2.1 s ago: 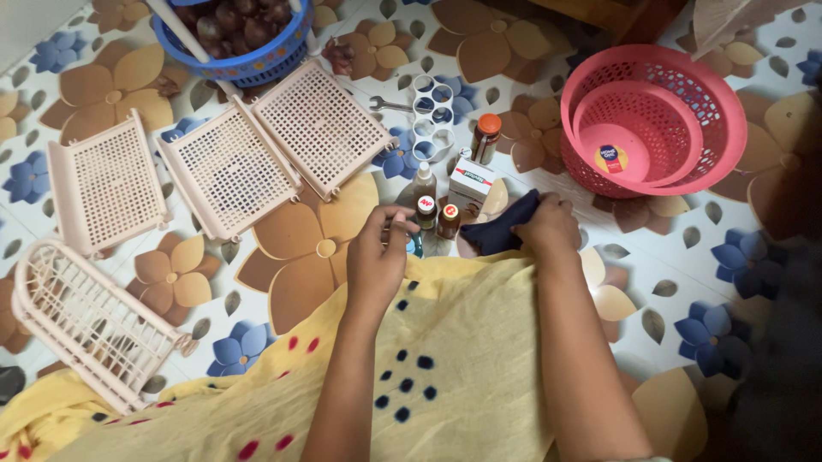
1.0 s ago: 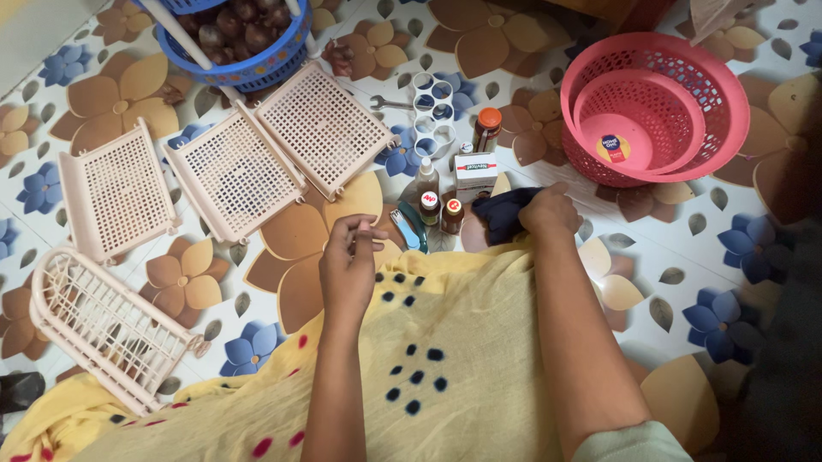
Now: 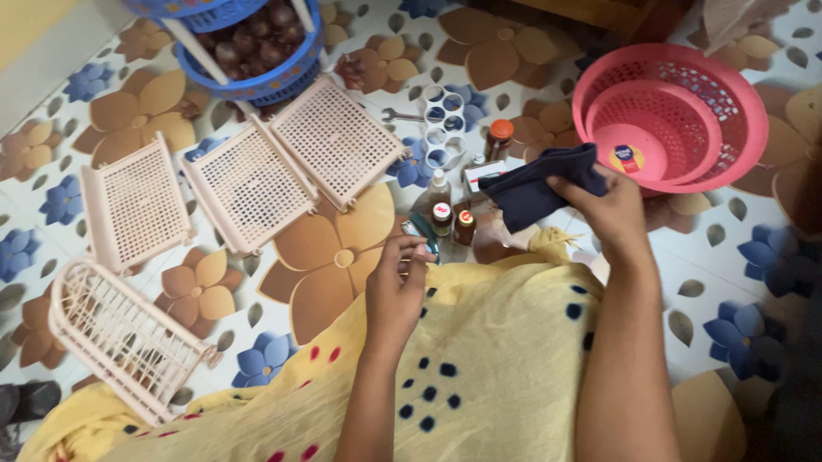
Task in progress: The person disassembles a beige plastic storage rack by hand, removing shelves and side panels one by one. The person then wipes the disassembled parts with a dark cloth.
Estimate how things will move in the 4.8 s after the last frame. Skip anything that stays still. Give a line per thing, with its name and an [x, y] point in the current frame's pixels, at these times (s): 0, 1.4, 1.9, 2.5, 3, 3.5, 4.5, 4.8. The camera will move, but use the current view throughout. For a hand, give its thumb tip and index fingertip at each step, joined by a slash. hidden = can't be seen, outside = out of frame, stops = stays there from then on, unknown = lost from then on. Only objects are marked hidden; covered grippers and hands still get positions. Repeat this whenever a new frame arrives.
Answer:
dark navy cloth: [539, 187] [323, 278] [363, 280] [369, 277] [375, 264] [376, 260] [273, 291] [269, 292]
beige arched rack side panel: [128, 336] [128, 336] [111, 336] [123, 329] [227, 238] [314, 271] [366, 266] [363, 267]
left hand: [423, 249]/[422, 243] [314, 317]/[307, 297] [148, 305]/[110, 315] [182, 311]/[144, 321] [257, 301]/[236, 282] [322, 337]/[316, 309] [248, 305]/[251, 289] [239, 311]/[238, 310]
right hand: [556, 184]/[559, 167] [308, 289]/[317, 275] [359, 271]/[361, 261] [365, 272]/[365, 260] [356, 265]/[378, 234] [368, 277]/[392, 238] [281, 309]/[279, 280] [283, 315]/[267, 282]

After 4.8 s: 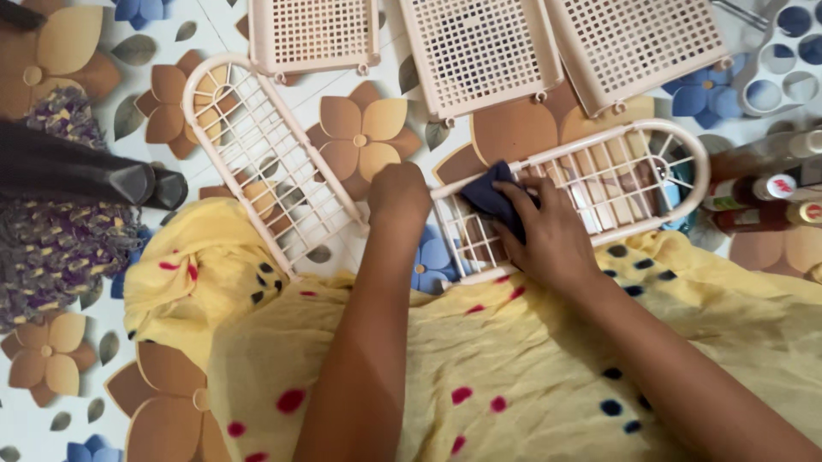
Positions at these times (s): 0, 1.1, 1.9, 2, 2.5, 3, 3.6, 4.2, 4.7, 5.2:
dark navy cloth: [496, 196] [491, 180] [457, 196] [463, 190] [504, 163] [461, 180] [498, 165] [488, 167] [540, 152] [512, 160]
beige arched rack side panel: [568, 198] [577, 194] [587, 183] [584, 180] [582, 175] [587, 179] [579, 178] [579, 181] [567, 184] [559, 183]
left hand: [415, 191]/[411, 189] [414, 189]/[416, 186] [425, 186]/[424, 184] [423, 180]/[422, 172] [421, 184]/[428, 174] [431, 186]/[430, 182] [431, 194]/[427, 180] [430, 192]/[421, 180] [418, 194]/[408, 174] [499, 246]/[477, 159]
right hand: [500, 228]/[501, 184] [492, 207]/[489, 169] [470, 233]/[444, 187] [475, 227]/[451, 184] [507, 194]/[495, 149] [468, 212]/[445, 178] [495, 183]/[490, 153] [483, 183]/[482, 155] [533, 159]/[535, 134] [504, 175]/[506, 146]

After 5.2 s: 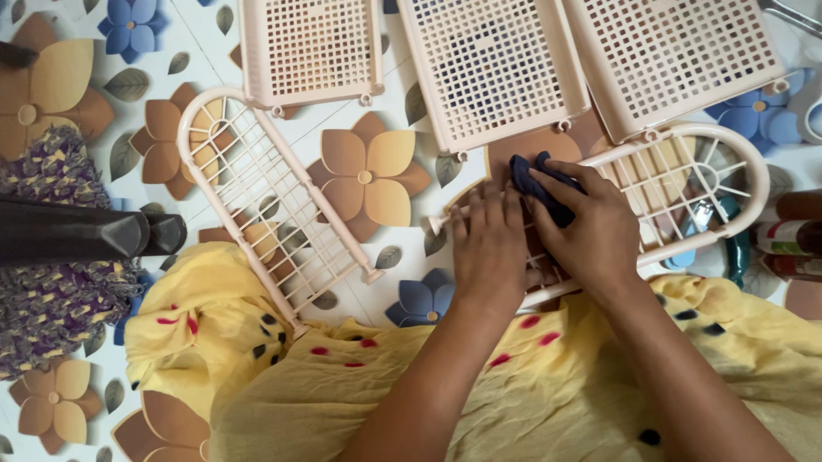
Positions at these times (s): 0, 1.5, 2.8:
dark navy cloth: [545, 186] [539, 173] [641, 143]
beige arched rack side panel: [601, 212] [557, 212] [556, 207]
left hand: [533, 275]/[505, 185] [485, 235]/[493, 177] [481, 232]/[491, 174]
right hand: [536, 202]/[537, 172] [540, 199]/[534, 166] [637, 157]/[645, 131]

